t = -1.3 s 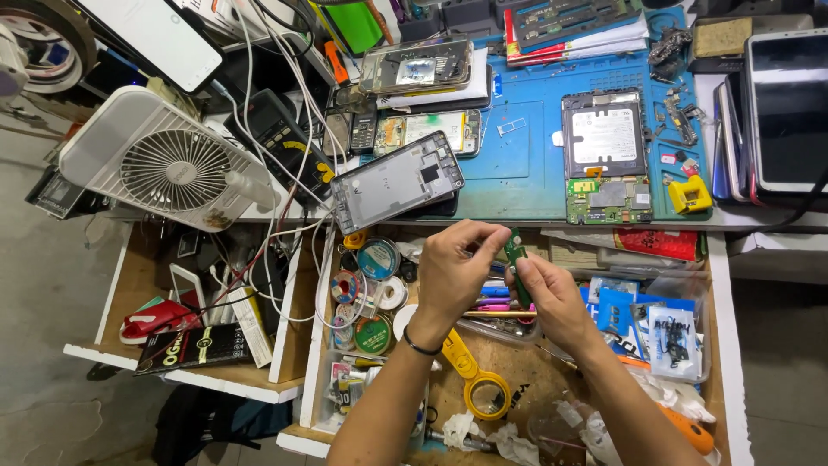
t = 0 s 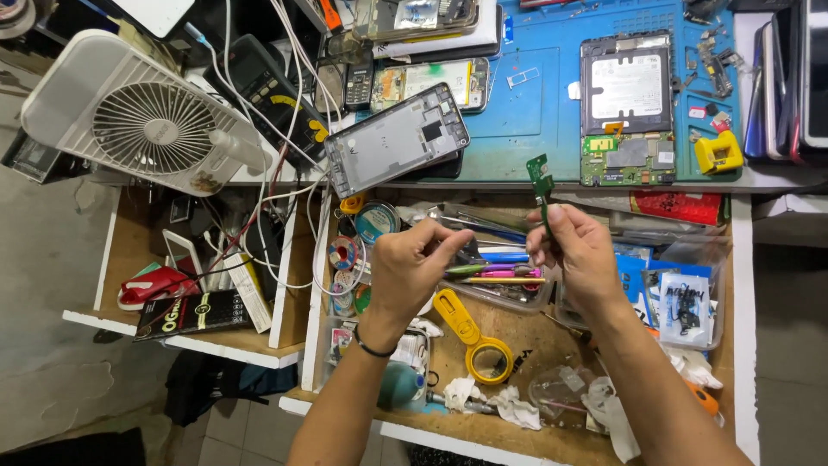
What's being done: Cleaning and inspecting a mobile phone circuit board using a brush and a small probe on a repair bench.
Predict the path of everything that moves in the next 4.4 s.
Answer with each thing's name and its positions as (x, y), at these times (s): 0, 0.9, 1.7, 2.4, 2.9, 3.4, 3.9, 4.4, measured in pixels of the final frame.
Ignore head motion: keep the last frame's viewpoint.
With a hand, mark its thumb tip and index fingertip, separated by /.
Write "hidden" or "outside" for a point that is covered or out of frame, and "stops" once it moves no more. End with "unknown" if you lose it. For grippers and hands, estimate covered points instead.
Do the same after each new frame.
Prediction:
small green circuit board: (542, 197) (534, 200) (513, 230) (556, 218) (550, 211) (556, 203) (550, 206) (543, 209)
teal rubber air blower: (397, 384) (395, 351) (471, 219) (512, 295) (495, 254) stops
purple and green toothbrush: (484, 269) (484, 269) (484, 269) (484, 269) (484, 269) (445, 279) (473, 189) (478, 183)
left hand: (469, 238)/(459, 247) (403, 360)/(415, 346) (461, 183)/(463, 203) (543, 316)/(514, 285) (454, 285)/(459, 262) (417, 292)/(422, 278) (449, 222)/(461, 187) (455, 216)/(469, 183)
right hand: (549, 206)/(527, 214) (551, 211)/(531, 234) (524, 231)/(511, 244) (560, 215)/(545, 206) (554, 223)/(549, 208) (555, 220)/(544, 212) (552, 219)/(531, 222) (545, 224)/(524, 226)

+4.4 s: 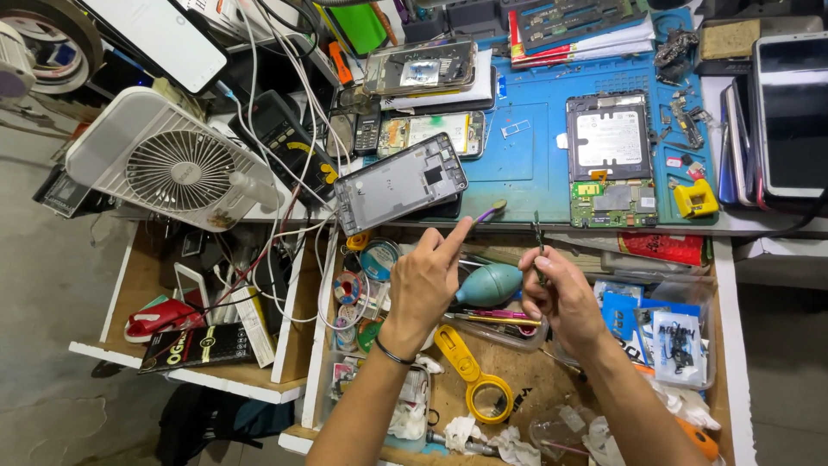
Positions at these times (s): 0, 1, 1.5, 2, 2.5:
small green circuit board: (540, 246) (536, 255) (547, 274) (550, 273) (554, 272)
purple and green toothbrush: (476, 221) (496, 234) (505, 269) stops
left hand: (456, 251)/(469, 221) (466, 260)/(481, 241) (481, 292)/(492, 270) stops
right hand: (541, 259)/(522, 261) (547, 257)/(535, 276) (552, 255)/(548, 275) (554, 254)/(550, 274) (558, 251)/(553, 279)

